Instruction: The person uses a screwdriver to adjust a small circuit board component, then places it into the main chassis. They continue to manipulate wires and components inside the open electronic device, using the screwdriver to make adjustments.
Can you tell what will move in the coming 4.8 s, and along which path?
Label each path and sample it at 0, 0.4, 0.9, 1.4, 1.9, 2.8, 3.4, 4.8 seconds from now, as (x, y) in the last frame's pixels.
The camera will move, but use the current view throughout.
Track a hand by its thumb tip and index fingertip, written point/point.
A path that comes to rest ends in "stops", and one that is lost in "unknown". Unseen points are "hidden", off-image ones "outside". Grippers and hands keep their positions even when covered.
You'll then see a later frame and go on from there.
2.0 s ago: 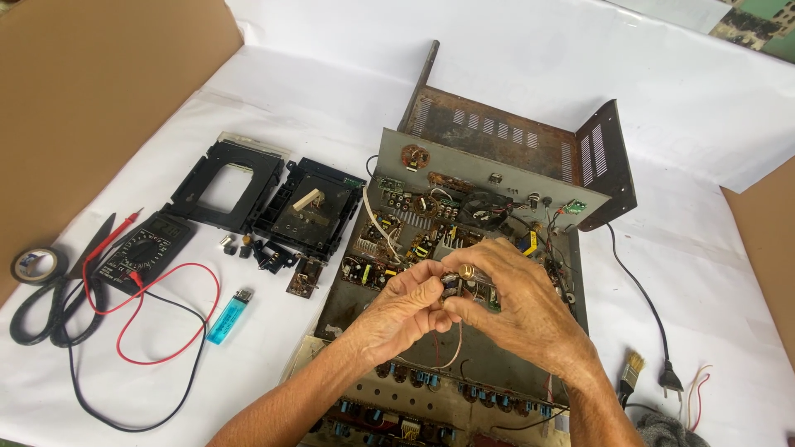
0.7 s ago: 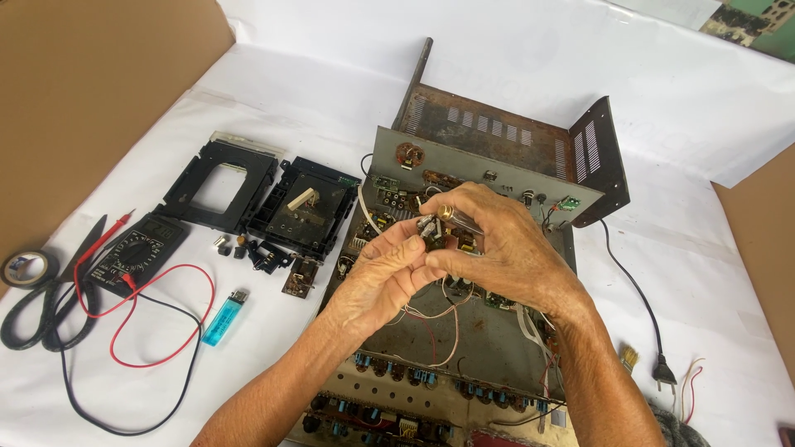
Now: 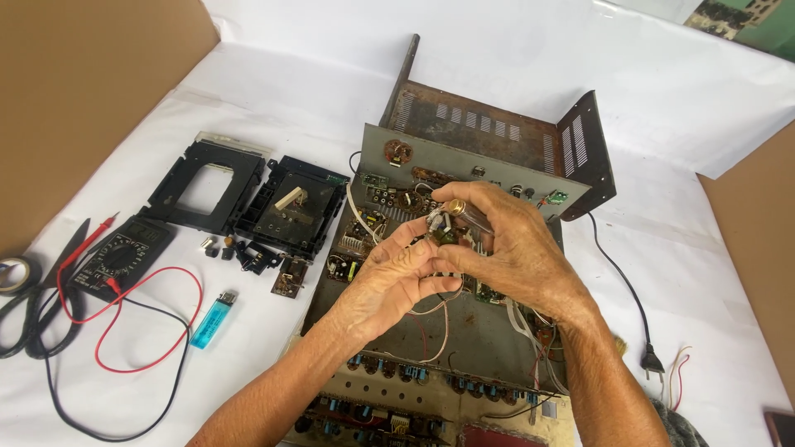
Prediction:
small round circuit board: (443, 227) (518, 196) (510, 221) (512, 224) (499, 209) (553, 206) (564, 223) (563, 236)
clear tester screwdriver with brass cap: (472, 217) (538, 192) (522, 216) (522, 220) (509, 204) (563, 202) (574, 219) (574, 233)
left hand: (425, 247)/(435, 224) (364, 302)/(381, 264) outside/(313, 410) (311, 403)/(310, 373) (337, 372)/(342, 349) (347, 357)/(367, 347) (321, 344)/(355, 332) (321, 340)/(350, 333)
right hand: (442, 247)/(435, 199) (512, 215)/(516, 176) (506, 232)/(512, 206) (505, 237)/(510, 213) (493, 223)/(500, 194) (546, 219)/(553, 190) (554, 237)/(563, 210) (557, 251)/(567, 218)

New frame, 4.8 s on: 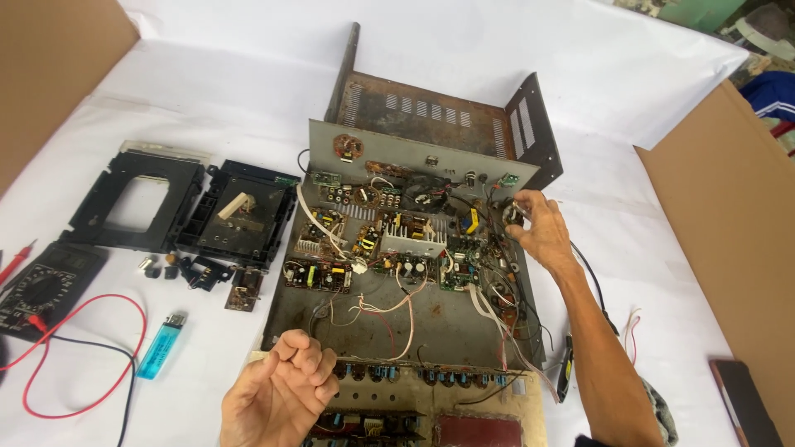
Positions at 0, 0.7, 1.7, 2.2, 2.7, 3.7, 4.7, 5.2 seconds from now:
small round circuit board: (513, 216) (439, 300) (438, 299) (437, 298) (439, 298) (425, 332) (410, 340) (400, 338)
clear tester screwdriver with brass cap: (523, 212) hidden hidden hidden hidden (445, 343) (456, 360) (504, 343)
left hand: (272, 352)/(304, 341) (273, 356)/(301, 343) (282, 353)/(308, 341) (285, 351)/(310, 339) (286, 350)/(310, 339) (393, 366)/(408, 328) (388, 358)/(409, 308) (373, 347)/(379, 343)
right hand: (509, 231)/(516, 198) (442, 318)/(428, 283) (436, 313)/(430, 279) (436, 312)/(429, 279) (436, 311)/(433, 279) (426, 346)/(430, 303) (417, 378)/(418, 323) (484, 356)/(473, 332)

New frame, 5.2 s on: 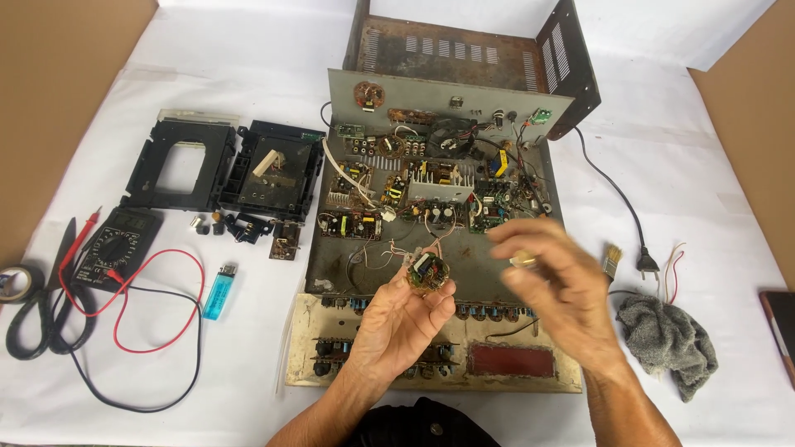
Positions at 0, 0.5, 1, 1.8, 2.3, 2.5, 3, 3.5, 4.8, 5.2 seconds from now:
small round circuit board: (429, 271) (433, 283) (440, 291) (445, 293) (448, 294) (448, 295) (449, 296) (452, 295) stops
clear tester screwdriver with brass cap: (527, 262) (617, 321) (557, 310) (549, 304) (551, 306) (552, 307) (553, 305) (554, 304) (544, 310) (545, 316)
left hand: (404, 279)/(410, 276) (415, 293)/(439, 261) (422, 298)/(447, 268) (428, 299)/(452, 272) (430, 301)/(454, 272) (431, 299)/(456, 272) (430, 301)/(456, 273) (432, 301)/(459, 274) stops
right hand: (507, 274)/(496, 254) (672, 353)/(659, 313) (599, 327)/(589, 300) (585, 318)/(572, 293) (588, 319)/(576, 297) (590, 317)/(580, 297) (590, 314)/(578, 293) (592, 311)/(580, 291) (581, 318)/(572, 298) (579, 332)/(573, 308)

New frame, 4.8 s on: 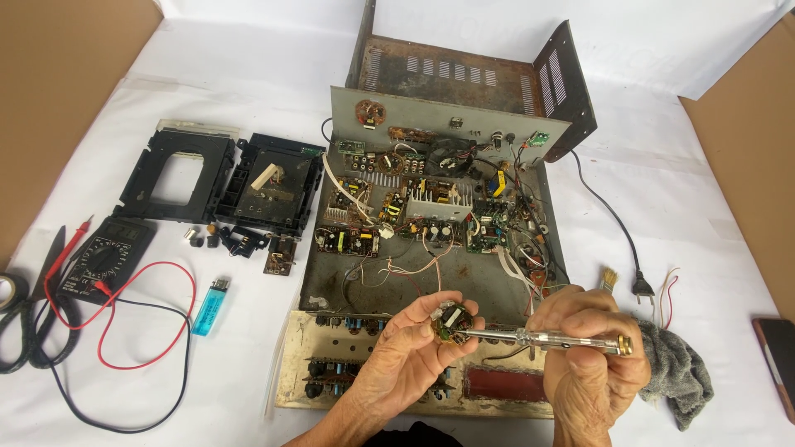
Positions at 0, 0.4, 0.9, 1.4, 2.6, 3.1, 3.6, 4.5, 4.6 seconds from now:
small round circuit board: (452, 322) (453, 321) (453, 318) (453, 326) (454, 323) (461, 323) (460, 319) (566, 183) (563, 178)
clear tester screwdriver with brass cap: (544, 339) (545, 345) (525, 378) (591, 337) (485, 340) (489, 340) (501, 314) (593, 184) (586, 175)
right hand: (582, 349)/(572, 328) (580, 364)/(573, 337) (548, 413)/(546, 384) (579, 332)/(577, 321) (485, 320)/(458, 317) (487, 324)/(465, 320) (461, 356)/(473, 296) (557, 197)/(582, 165) (553, 190)/(574, 162)

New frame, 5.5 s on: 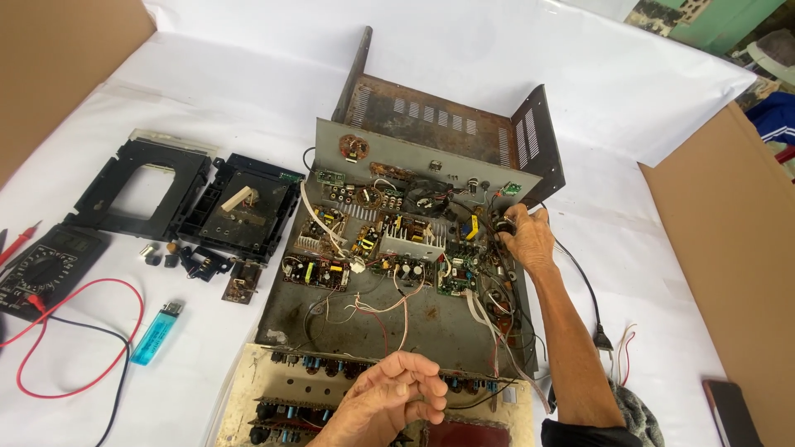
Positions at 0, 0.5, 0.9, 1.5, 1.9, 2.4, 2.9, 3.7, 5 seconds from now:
clear tester screwdriver with brass cap: (534, 211) (536, 209) (537, 207) (567, 255) (569, 271) (557, 252) (561, 260) (531, 307) (567, 330)
left hand: (406, 375)/(435, 369) (409, 376)/(438, 370) (412, 376)/(438, 371) (350, 360)/(351, 325) (360, 375)/(363, 348) (320, 401)/(321, 368) (404, 421)/(412, 394) (424, 440)/(432, 384) (453, 401)/(461, 347)
right hand: (500, 235)/(511, 214) (502, 234)/(509, 214) (508, 232)/(513, 213) (548, 254)/(545, 248) (543, 267)/(542, 261) (550, 232)/(550, 232) (578, 253)/(570, 248) (530, 307)/(531, 300) (587, 322)/(578, 327)

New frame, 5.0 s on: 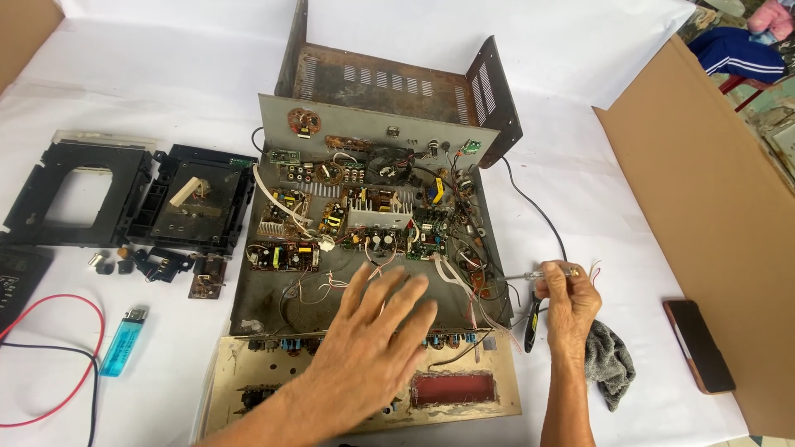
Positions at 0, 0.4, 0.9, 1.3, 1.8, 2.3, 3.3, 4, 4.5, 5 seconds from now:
clear tester screwdriver with brass cap: (534, 274) (531, 276) (525, 288) (537, 289) (500, 252) (495, 253) (507, 235) (511, 253) (506, 233) (491, 209)
left hand: (430, 356)/(431, 304) (446, 313)/(459, 280) (476, 304)/(505, 275) (464, 309)/(469, 295) (457, 313)/(459, 301) (458, 310)/(463, 297) (458, 310)/(461, 301) (459, 312)/(466, 296) (466, 315)/(476, 301) (394, 325)/(414, 318)
right hand: (551, 264)/(543, 270) (555, 265)/(544, 265) (534, 288)/(530, 277) (552, 289)/(549, 282) (511, 250)/(507, 243) (493, 248)/(494, 244) (508, 236)/(503, 229) (482, 243)/(491, 246) (497, 231)/(497, 229) (480, 209)/(485, 203)

